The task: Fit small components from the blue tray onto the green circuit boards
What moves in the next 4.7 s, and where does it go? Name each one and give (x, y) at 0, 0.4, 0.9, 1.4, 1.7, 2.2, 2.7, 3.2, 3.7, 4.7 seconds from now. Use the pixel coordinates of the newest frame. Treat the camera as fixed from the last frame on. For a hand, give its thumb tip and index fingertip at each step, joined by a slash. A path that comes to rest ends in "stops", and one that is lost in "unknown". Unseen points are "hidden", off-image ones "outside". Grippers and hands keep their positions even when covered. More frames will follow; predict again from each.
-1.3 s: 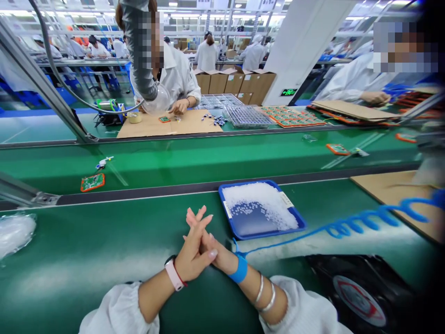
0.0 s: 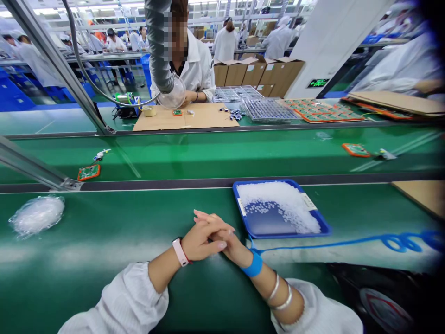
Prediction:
left hand: (226, 244)/(235, 232) (227, 238)/(225, 244) (219, 230)/(227, 237) (242, 274)/(235, 217) (247, 302)/(239, 221) (240, 291)/(240, 221) (220, 224)/(227, 210) (218, 221)/(216, 241) (226, 239)/(235, 220) (227, 241)/(238, 228)
right hand: (225, 229)/(199, 216) (225, 229)/(202, 214) (229, 222)/(198, 211) (234, 211)/(220, 246) (234, 209)/(223, 251) (234, 206)/(219, 243) (234, 211)/(200, 207) (203, 233)/(190, 223) (242, 218)/(205, 210) (233, 211)/(206, 228)

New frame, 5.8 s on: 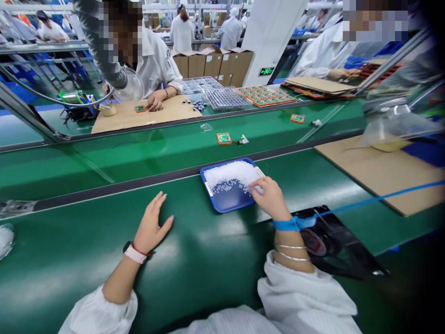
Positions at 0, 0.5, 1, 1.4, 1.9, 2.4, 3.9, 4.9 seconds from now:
green circuit board with orange frame: (140, 109) (140, 109) (140, 109) (140, 109) (180, 186) (183, 222) (183, 223) (182, 226)
left hand: (172, 217)/(167, 195) (167, 218)/(166, 203) (167, 218)/(167, 205) (166, 211)/(165, 199) (181, 199)/(175, 178) (187, 233)/(184, 209) (191, 233)/(187, 212) (184, 214)/(185, 218)
right hand: (251, 187)/(246, 186) (252, 194)/(245, 194) (245, 190)/(244, 192) (242, 190)/(243, 194) (243, 191)/(244, 195) (189, 213)/(189, 217) (233, 187)/(233, 190) (189, 214)/(190, 219)

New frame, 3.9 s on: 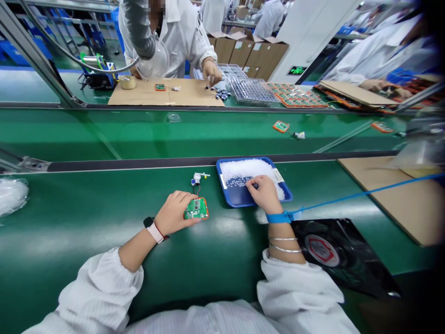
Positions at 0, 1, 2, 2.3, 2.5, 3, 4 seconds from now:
green circuit board with orange frame: (196, 209) (191, 214) (169, 143) (77, 148) stops
left hand: (201, 220)/(199, 199) (195, 200)/(196, 204) (174, 150)/(171, 134) (187, 165)/(186, 163) (198, 188)/(197, 188) (206, 200)/(203, 200) (209, 205)/(211, 203)
right hand: (248, 183)/(247, 186) (200, 202)/(200, 206) (210, 191)/(207, 192) (208, 193)/(206, 194) (208, 194)/(205, 196) (208, 195)/(207, 198) (189, 229)/(177, 217)

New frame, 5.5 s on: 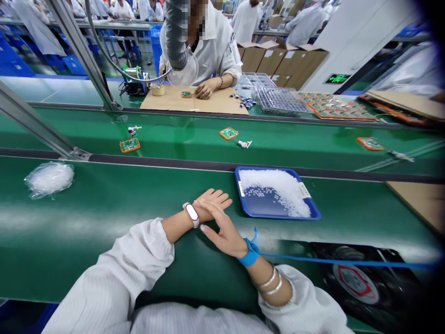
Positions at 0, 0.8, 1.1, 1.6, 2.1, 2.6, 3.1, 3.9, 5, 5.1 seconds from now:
green circuit board with orange frame: (187, 94) (187, 94) (187, 94) (210, 180) (208, 211) (208, 216) (209, 213) (210, 212) (219, 212) (221, 207)
left hand: (223, 211)/(232, 206) (216, 204)/(219, 204) (199, 178)/(194, 181) (214, 188)/(215, 168) (210, 225)/(212, 199) (210, 207)/(211, 210) (210, 208)/(209, 206) (209, 203)/(211, 205) (211, 231)/(215, 205) (211, 222)/(214, 199)
right hand: (202, 227)/(197, 203) (217, 213)/(214, 194) (258, 193)/(258, 183) (278, 198)/(277, 202) (264, 196)/(262, 199) (215, 206)/(214, 211) (239, 196)/(236, 200) (255, 193)/(253, 197) (244, 194)/(241, 197) (266, 189)/(264, 192)

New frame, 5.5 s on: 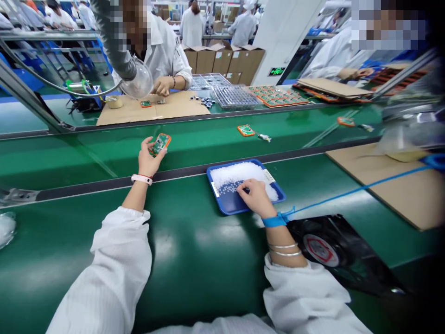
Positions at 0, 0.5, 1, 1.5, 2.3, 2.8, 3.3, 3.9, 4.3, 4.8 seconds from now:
green circuit board with orange frame: (160, 145) (149, 158) (15, 182) stops
left hand: (166, 150)/(153, 139) (158, 168)/(152, 156) (168, 206)/(164, 217) (172, 208)/(166, 221) (174, 210)/(167, 222) stops

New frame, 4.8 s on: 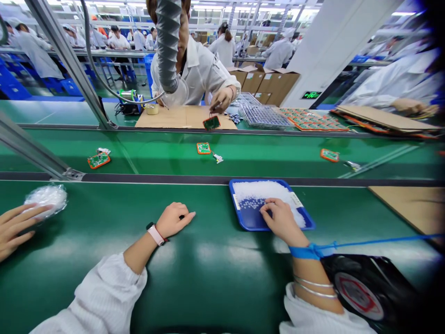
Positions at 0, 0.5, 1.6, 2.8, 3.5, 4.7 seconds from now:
green circuit board with orange frame: (211, 122) (206, 191) (204, 232) (206, 227) (207, 230) (207, 231)
left hand: (195, 214)/(187, 225) (207, 203)/(208, 179) (205, 221)/(206, 225) (209, 242)/(210, 218) (206, 219)/(209, 224) (211, 238)/(208, 218)
right hand: (262, 209)/(261, 212) (263, 211)/(260, 213) (211, 222)/(210, 227) (259, 205)/(259, 209) (212, 220)/(212, 225) (213, 219)/(213, 227)

